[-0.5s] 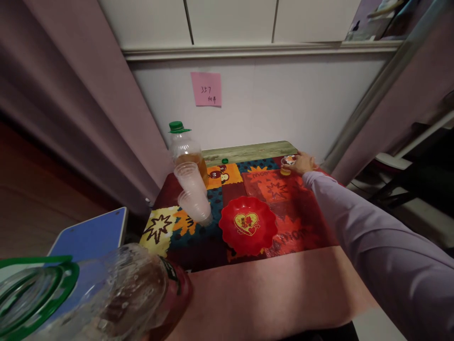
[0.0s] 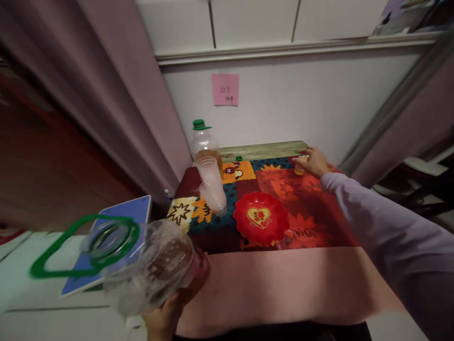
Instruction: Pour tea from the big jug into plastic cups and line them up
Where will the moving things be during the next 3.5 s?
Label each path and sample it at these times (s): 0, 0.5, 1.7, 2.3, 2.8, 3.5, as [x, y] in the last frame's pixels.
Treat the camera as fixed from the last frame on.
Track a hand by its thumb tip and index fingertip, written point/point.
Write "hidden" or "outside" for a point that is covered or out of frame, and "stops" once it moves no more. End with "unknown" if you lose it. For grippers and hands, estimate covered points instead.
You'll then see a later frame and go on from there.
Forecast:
small clear plastic cup: hidden [206, 170] [207, 172] [231, 165] [260, 211] [262, 212]

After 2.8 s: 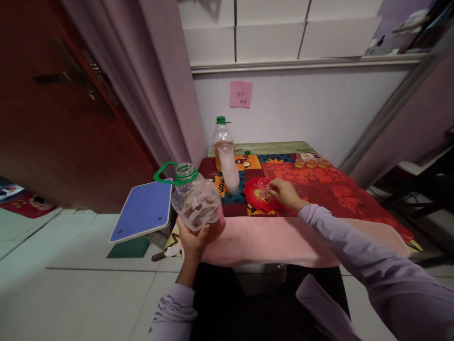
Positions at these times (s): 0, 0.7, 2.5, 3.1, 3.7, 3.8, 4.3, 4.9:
open big plastic tea jug with green handle: [197, 202] [198, 202] [226, 196] [230, 194] [233, 193] stops
left hand: [210, 223]/[189, 210] [211, 223]/[183, 206] [225, 209]/[215, 183] [230, 205]/[222, 184] [231, 202]/[225, 181] stops
right hand: [269, 190]/[268, 190] [232, 212]/[233, 203] [229, 212]/[220, 209] [234, 208]/[221, 205] [238, 205]/[223, 202] stops

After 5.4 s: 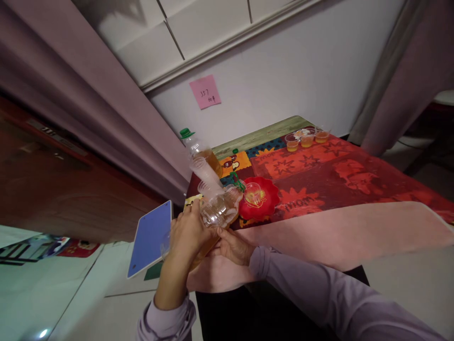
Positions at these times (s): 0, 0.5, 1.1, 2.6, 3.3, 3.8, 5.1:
open big plastic tea jug with green handle: [214, 214] [214, 214] [214, 214] [214, 214] [214, 215] [209, 211] [173, 236]
left hand: [214, 225]/[203, 203] [213, 225]/[203, 203] [213, 226]/[202, 203] [213, 226]/[203, 203] [214, 225]/[202, 202] [216, 229]/[191, 207] [188, 245]/[167, 240]
right hand: [217, 229]/[205, 226] [217, 228]/[205, 226] [217, 229]/[205, 225] [217, 229]/[205, 226] [217, 229]/[205, 228] [212, 237]/[212, 219] [266, 192]/[269, 183]

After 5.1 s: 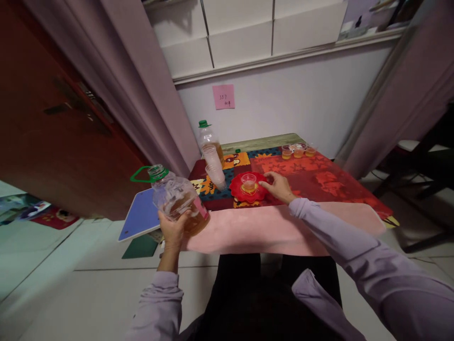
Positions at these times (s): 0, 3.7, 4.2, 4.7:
small clear plastic cup: hidden [207, 150] [209, 154] [252, 182]
right hand: [259, 182]/[263, 176] [215, 171]/[215, 173] [216, 163]/[215, 164] [254, 184]/[253, 185]

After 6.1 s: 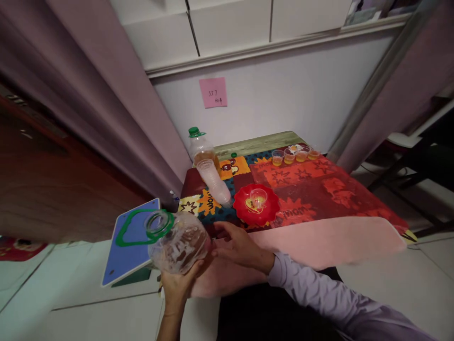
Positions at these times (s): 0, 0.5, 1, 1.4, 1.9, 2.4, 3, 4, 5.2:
open big plastic tea jug with green handle: [179, 242] [220, 228] [224, 229] [224, 228] stops
left hand: [203, 255]/[179, 242] [222, 250]/[196, 224] [224, 249]/[207, 222] [222, 245]/[207, 220] [219, 242]/[205, 217] [221, 239]/[208, 215] [222, 238]/[208, 215] [223, 237]/[210, 210] [222, 236]/[210, 210]
right hand: [208, 259]/[210, 225] [233, 246]/[230, 214] [242, 237]/[236, 215] [242, 227]/[237, 211] [240, 222]/[236, 210] [242, 218]/[236, 209] [242, 216]/[235, 210] [246, 213]/[237, 210] [245, 213]/[237, 212]

